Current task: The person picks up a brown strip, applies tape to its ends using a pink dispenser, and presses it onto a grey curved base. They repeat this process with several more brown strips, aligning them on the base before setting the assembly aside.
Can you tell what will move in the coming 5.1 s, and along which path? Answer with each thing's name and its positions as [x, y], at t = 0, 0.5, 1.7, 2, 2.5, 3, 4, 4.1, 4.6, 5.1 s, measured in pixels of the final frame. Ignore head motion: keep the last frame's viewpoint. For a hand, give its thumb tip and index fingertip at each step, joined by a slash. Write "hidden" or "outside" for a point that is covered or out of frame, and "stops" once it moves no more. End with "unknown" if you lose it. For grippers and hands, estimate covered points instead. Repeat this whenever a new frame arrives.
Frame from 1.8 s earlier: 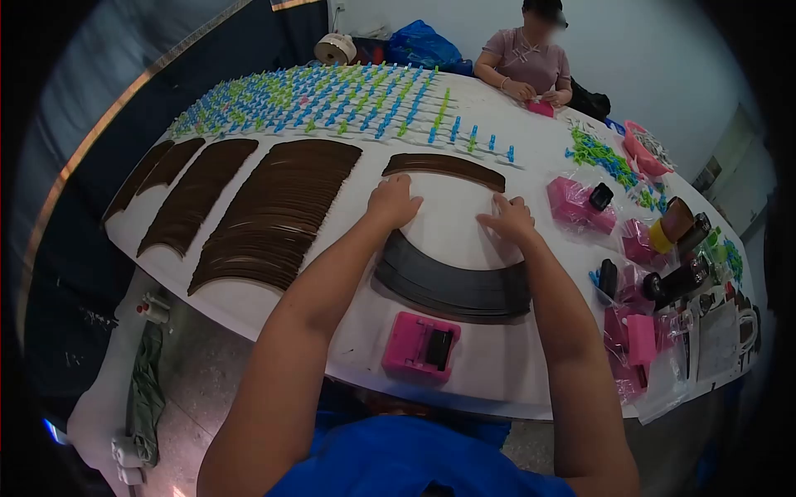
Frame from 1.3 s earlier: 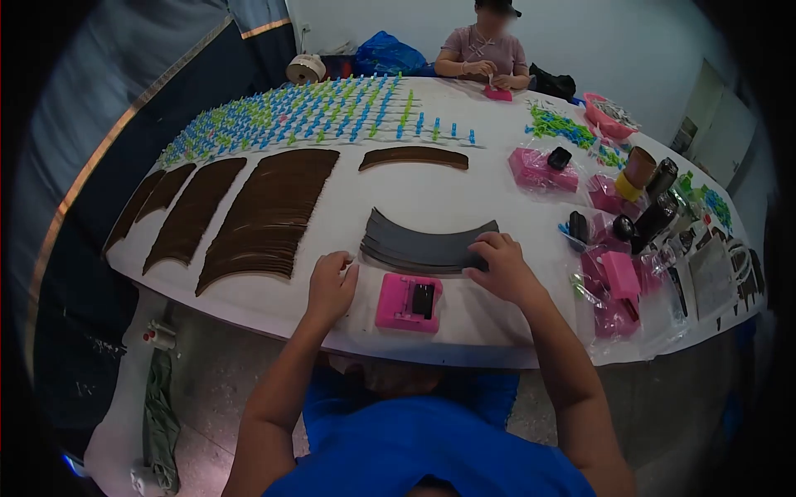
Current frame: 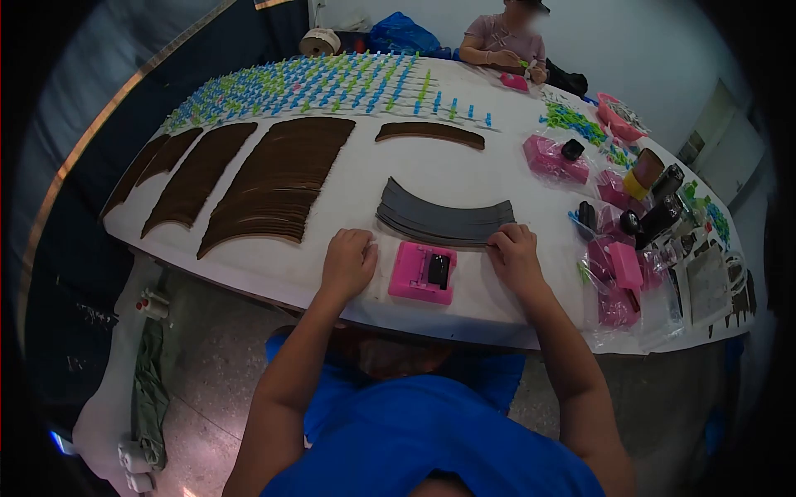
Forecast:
curved brown strip: hidden hidden [386, 189] [383, 188] [356, 227] [361, 242] [479, 269] [481, 269] [501, 266] [539, 214]
left hand: [374, 248]/[370, 240] [369, 244]/[366, 238] [411, 238]/[415, 241] [409, 237]/[414, 240] [406, 251]/[414, 250] [416, 261]/[425, 257] [419, 261]/[432, 259] [419, 261]/[432, 259] [431, 261]/[441, 261] [460, 263]/[466, 253]
right hand: [493, 248]/[495, 244] [495, 247]/[498, 242] [439, 259]/[438, 253] [436, 260]/[436, 251] [454, 262]/[445, 255] [470, 267]/[455, 263] [563, 288]/[558, 280] [563, 289]/[558, 281] [578, 280]/[575, 270] [621, 196]/[616, 178]

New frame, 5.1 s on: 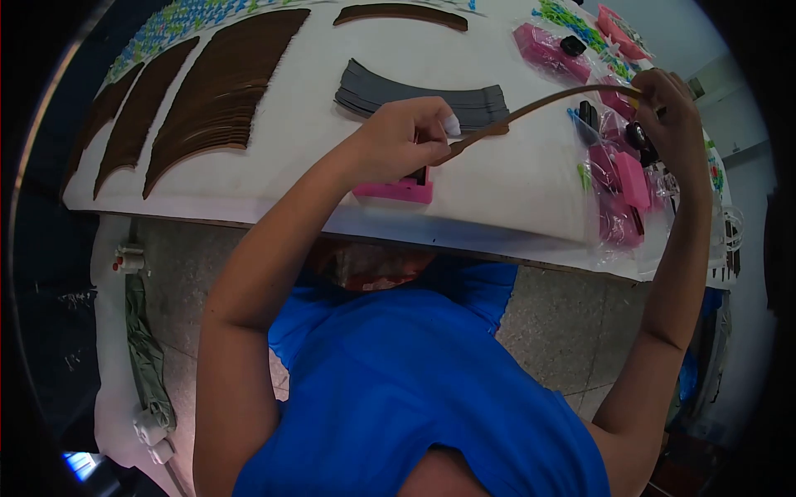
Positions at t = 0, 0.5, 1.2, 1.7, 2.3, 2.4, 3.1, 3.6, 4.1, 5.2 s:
curved brown strip: [547, 99] [457, 123] [455, 70] [427, 19] [398, 20] [402, 25] [402, 23] stops
left hand: [443, 152]/[450, 139] [343, 121]/[352, 108] [295, 104]/[304, 93] [311, 36]/[318, 29] [382, 30]/[386, 29] [391, 33]/[393, 34] [401, 45]/[388, 33] [402, 40]/[390, 26] [400, 41]/[387, 28] [383, 45]/[361, 32]
right hand: [646, 102]/[642, 80] [596, 162]/[592, 158] [570, 144]/[577, 116] [539, 70]/[539, 61] [463, 31]/[467, 33] [461, 36]/[465, 37] [439, 54]/[455, 41] [436, 49]/[455, 34] stops

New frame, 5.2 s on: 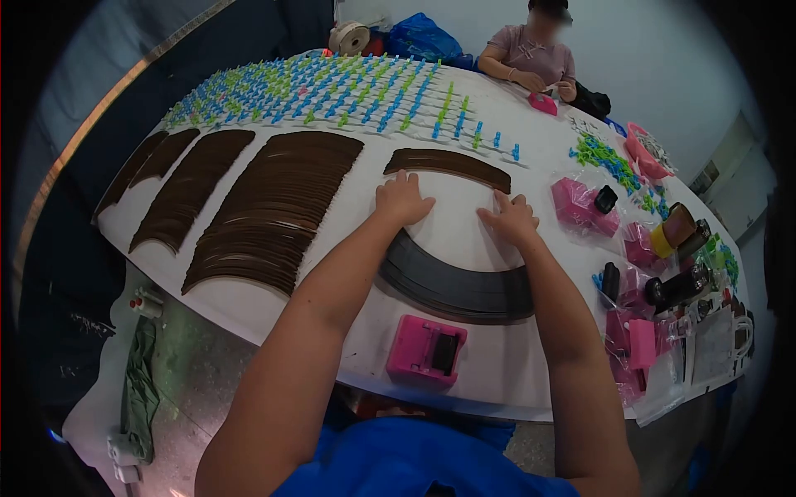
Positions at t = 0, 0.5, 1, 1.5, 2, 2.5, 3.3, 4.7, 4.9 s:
curved brown strip: hidden hidden hidden hidden [453, 313] [396, 298] [397, 293] [406, 280] [408, 279]
round black bottle lid: [654, 291] [654, 291] [654, 291] [654, 291] [654, 291] [654, 291] [653, 284] [703, 263] [702, 267]
left hand: [430, 203]/[410, 181] [401, 236]/[394, 222] [373, 305]/[370, 297] [409, 317]/[410, 307] [427, 323]/[427, 316] [463, 320]/[466, 313] [462, 322]/[464, 317] [463, 309]/[467, 305] [466, 310]/[470, 306]
right hand: [480, 213]/[497, 192] [490, 309]/[494, 295] [509, 325]/[511, 321] [511, 322]/[512, 320] [509, 319]/[513, 318] [492, 330]/[504, 322] [639, 287]/[671, 280] [698, 262]/[712, 262] [696, 263]/[712, 264]

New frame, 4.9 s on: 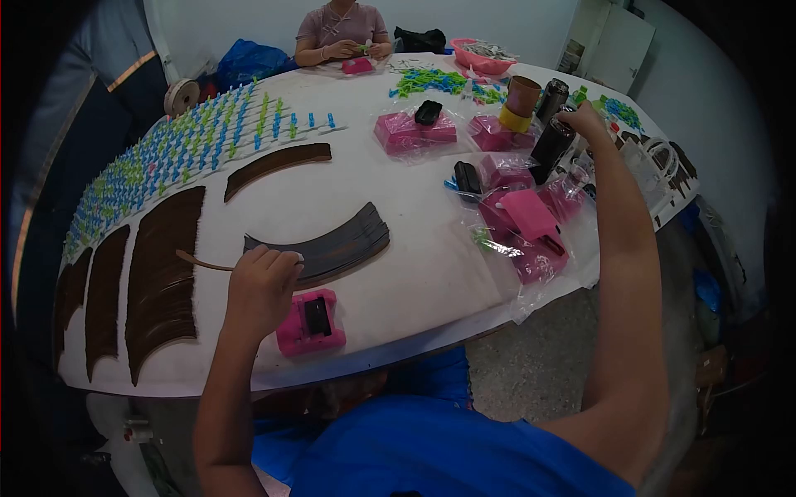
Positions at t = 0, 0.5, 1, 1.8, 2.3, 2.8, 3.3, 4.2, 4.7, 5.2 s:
curved brown strip: [231, 268] [244, 270] [212, 269] [224, 257] [220, 262] [227, 320] [232, 325] [361, 296] [380, 262] [355, 248]
left hand: [296, 270]/[294, 264] [314, 274]/[311, 272] [277, 286]/[273, 282] [267, 305]/[274, 304] [263, 306]/[271, 306] [282, 321]/[288, 316] [286, 321]/[292, 315] [295, 318]/[302, 312] [317, 307]/[320, 301] [288, 307]/[289, 296]
right hand: [555, 115]/[577, 108] [362, 249]/[366, 234] [317, 286]/[313, 277] [305, 312]/[302, 302] [310, 310]/[298, 300] [337, 304]/[322, 304] [342, 305]/[330, 304] [461, 273]/[451, 270] [477, 203]/[468, 196] [466, 170]/[467, 165]

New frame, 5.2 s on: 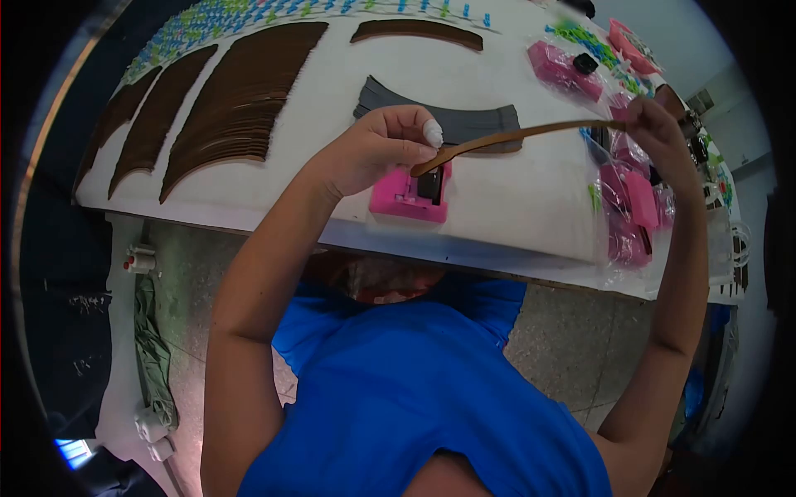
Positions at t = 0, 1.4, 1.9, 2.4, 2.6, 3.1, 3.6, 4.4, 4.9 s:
curved brown strip: [522, 132] [415, 36] [419, 48] [418, 45] [419, 42] stops
left hand: [431, 151]/[436, 141] [392, 50]/[394, 44] [401, 67]/[401, 61] [410, 61]/[403, 51] [411, 59]/[401, 47] [411, 57]/[400, 46] [410, 59]/[395, 48] [406, 60]/[385, 48] [376, 63]/[367, 59]
right hand: [632, 129]/[635, 127] [479, 43]/[482, 43] [480, 66]/[492, 56] [453, 76]/[470, 63] [450, 71]/[467, 57] [448, 69]/[466, 56] [447, 70]/[466, 54] [448, 69]/[466, 54] [454, 68]/[471, 56]

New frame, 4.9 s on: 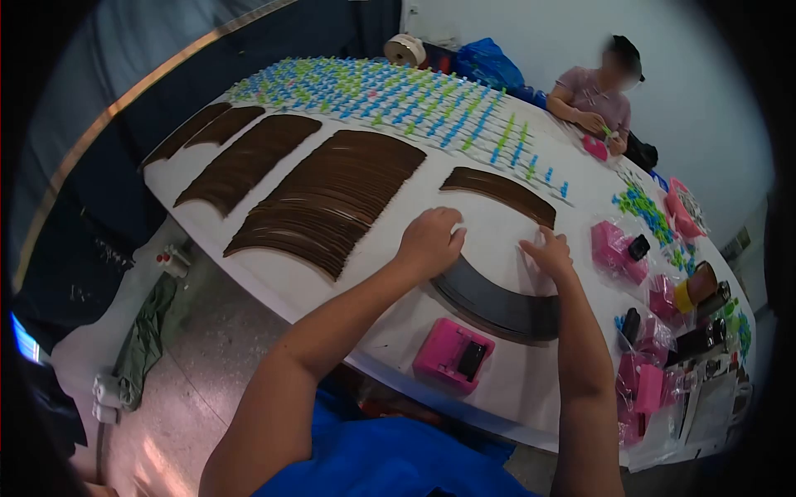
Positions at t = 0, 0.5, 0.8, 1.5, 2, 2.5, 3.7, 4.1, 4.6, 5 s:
left hand: [461, 232]/[454, 224] [407, 302]/[404, 301] [409, 303]/[408, 301] [405, 301]/[402, 297] [407, 306]/[404, 300] [409, 308]/[407, 303] [410, 306]/[407, 303] [410, 309]/[407, 307] [410, 309]/[407, 306] [436, 305]/[436, 297]

